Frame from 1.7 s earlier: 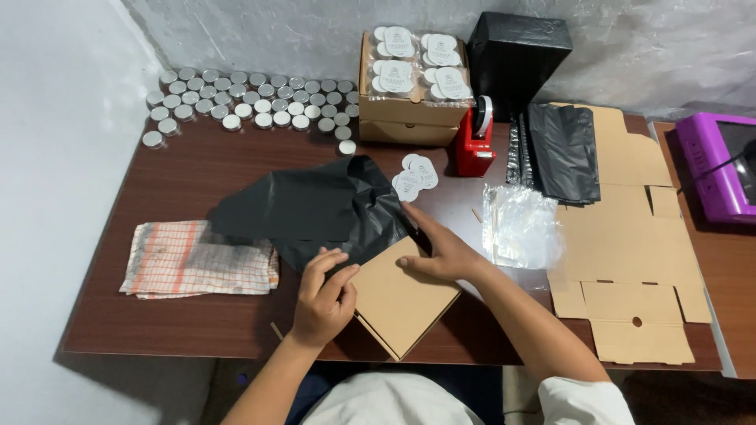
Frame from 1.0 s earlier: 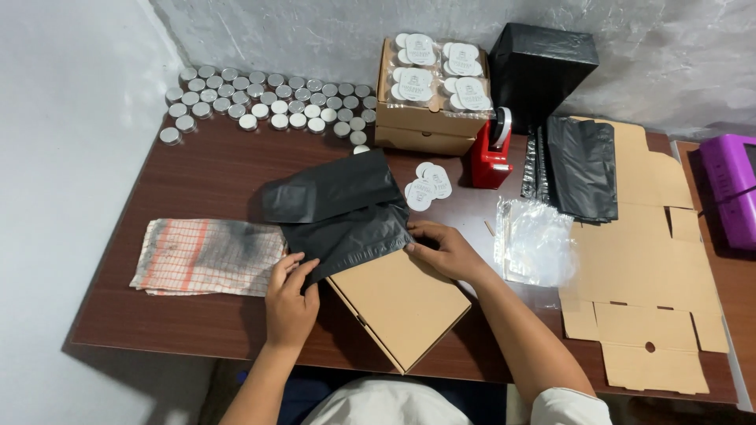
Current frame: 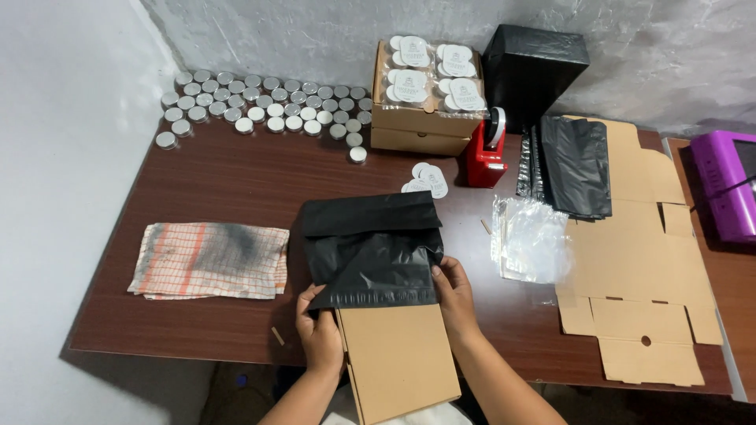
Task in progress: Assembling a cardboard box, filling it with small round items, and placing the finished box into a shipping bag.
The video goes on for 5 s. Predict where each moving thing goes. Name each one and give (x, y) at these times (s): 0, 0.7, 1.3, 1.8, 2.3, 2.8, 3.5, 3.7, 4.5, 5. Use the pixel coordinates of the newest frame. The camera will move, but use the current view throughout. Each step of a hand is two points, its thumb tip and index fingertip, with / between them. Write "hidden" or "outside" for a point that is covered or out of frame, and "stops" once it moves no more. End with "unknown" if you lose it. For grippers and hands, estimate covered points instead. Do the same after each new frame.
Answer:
black plastic shipping bag: (373, 250) (361, 242) (367, 246) (378, 269) (389, 273) (390, 273) (386, 247) (386, 245) (375, 223) (374, 223)
left hand: (325, 298)/(327, 290) (335, 302)/(333, 297) (338, 303)/(336, 295) (336, 321)/(340, 315) (335, 295)/(334, 299) (338, 290)/(323, 279) (341, 292)/(342, 281) (331, 283)/(334, 276) (344, 273)/(338, 253) (344, 281)/(342, 267)
right hand: (434, 270)/(437, 270) (440, 271)/(446, 244) (440, 274)/(435, 264) (457, 316)/(447, 315) (445, 278)/(436, 266) (450, 278)/(451, 259) (457, 285)/(446, 267) (449, 309)/(444, 260) (439, 241)/(447, 240) (439, 258)/(441, 250)

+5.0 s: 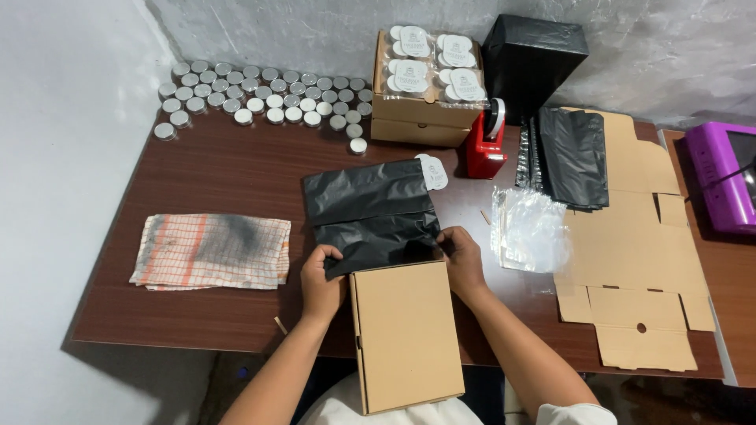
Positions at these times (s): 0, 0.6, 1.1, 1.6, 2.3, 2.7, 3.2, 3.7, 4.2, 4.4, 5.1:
closed brown cardboard box: (406, 335) (406, 335) (406, 335) (406, 335) (407, 329) (406, 336) (403, 341) (405, 344) (405, 352) (405, 352) (406, 369)
black plastic shipping bag: (372, 215) (375, 225) (385, 226) (387, 232) (395, 258) (397, 262) (398, 271) (400, 275) (401, 275) (401, 275) (404, 289)
left hand: (343, 273)/(341, 259) (346, 283)/(344, 263) (343, 279)/(345, 279) (348, 287)/(347, 274) (338, 312)/(352, 300) (349, 316)/(354, 310) (348, 322)/(342, 286) (335, 333)/(352, 312) (325, 327)/(333, 293) (350, 296)/(333, 270) (379, 328)/(375, 297)
right hand: (437, 250)/(439, 242) (436, 271)/(442, 263) (453, 271)/(449, 276) (459, 283)/(447, 267) (462, 305)/(451, 286) (455, 306)/(452, 286) (459, 312)/(449, 299) (456, 332)/(449, 315) (480, 324)/(471, 295) (467, 296)/(468, 268) (444, 323)/(438, 289)

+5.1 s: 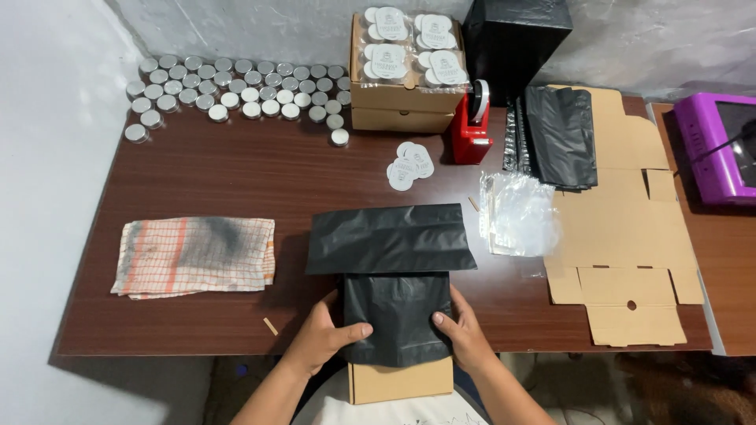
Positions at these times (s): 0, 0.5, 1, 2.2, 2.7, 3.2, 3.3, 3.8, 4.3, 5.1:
black plastic shipping bag: (393, 281) (408, 240) (404, 259) (404, 250) (407, 250) (406, 252) (409, 252) (393, 273) (395, 292) (402, 229)
left hand: (370, 322)/(365, 290) (370, 300)/(357, 255) (350, 269)/(342, 236) (374, 283)/(357, 259) (373, 284)/(361, 236) (374, 289)/(360, 252) (375, 296)/(360, 255) (356, 304)/(365, 282) (357, 367)/(345, 302) (272, 215)/(316, 191)
right hand: (435, 313)/(429, 279) (439, 291)/(450, 247) (442, 286)/(449, 248) (414, 287)/(422, 258) (419, 289)/(429, 256) (417, 290)/(422, 266) (422, 296)/(426, 270) (445, 289)/(436, 255) (438, 380)/(447, 286) (520, 213)/(497, 174)

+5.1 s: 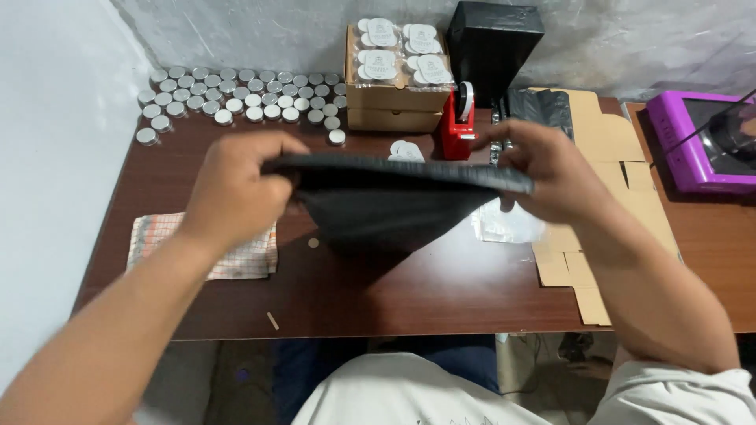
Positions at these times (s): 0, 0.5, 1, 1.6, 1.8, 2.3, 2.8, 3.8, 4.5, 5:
black plastic shipping bag: (393, 203) (385, 176) (385, 168) (386, 175) (382, 184) (383, 188) (389, 194) (383, 208) stops
left hand: (275, 193)/(314, 170) (287, 121)/(290, 110) (285, 100)/(284, 105) (329, 176)/(321, 136) (325, 158)/(323, 148) (320, 157)/(319, 141) (318, 168)/(332, 181) (332, 247)/(326, 248) (350, 242)/(343, 225) (364, 249)/(351, 228)
right hand: (499, 187)/(476, 152) (483, 128)/(481, 125) (481, 185)/(475, 68) (454, 195)/(461, 116) (444, 168)/(451, 150) (463, 167)/(480, 136) (469, 162)/(472, 170) (438, 239)/(439, 236) (434, 240)/(457, 228) (427, 236)/(437, 232)

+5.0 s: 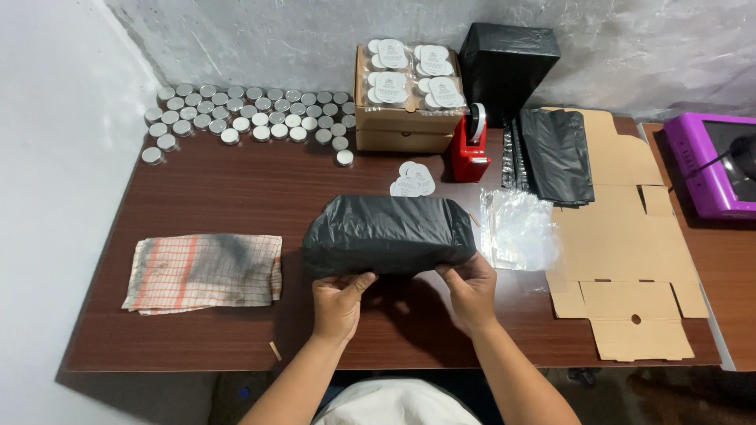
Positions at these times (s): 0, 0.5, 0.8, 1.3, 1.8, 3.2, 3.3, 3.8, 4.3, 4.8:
piece of clear tape: hidden hidden hidden hidden (479, 156) (474, 208) (478, 236) (417, 301) (383, 262) (384, 255)
left hand: (372, 273)/(359, 252) (366, 267)/(364, 261) (363, 263)/(365, 262) (361, 263)/(361, 265) (361, 261)/(361, 265) (363, 258)/(363, 269) (364, 258)/(364, 268) (364, 261)/(362, 277) (367, 256)/(368, 263) (369, 255)/(369, 263)
right hand: (437, 263)/(448, 260) (440, 259)/(450, 258) (438, 262)/(449, 261) (440, 271)/(446, 252) (480, 148)/(477, 154) (487, 188)/(483, 193) (490, 218)/(483, 224) (424, 304)/(418, 303) (384, 264)/(381, 268) (385, 256)/(381, 271)

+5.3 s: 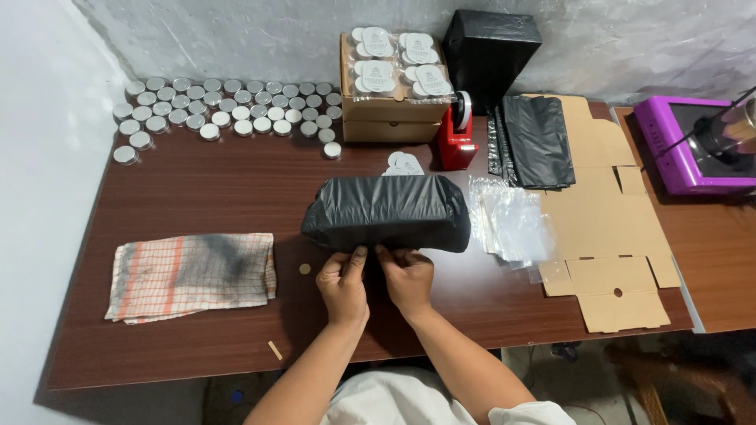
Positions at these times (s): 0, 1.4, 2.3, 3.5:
black plastic shipping bag: (386, 215) (381, 260) (401, 256) (400, 252)
left hand: (365, 247)/(364, 256) (336, 263)/(322, 229) (358, 325)/(335, 277) (351, 223)/(332, 201)
right hand: (382, 249)/(386, 267) (426, 274)/(412, 270) (442, 302)/(456, 254) (433, 301)/(451, 231)

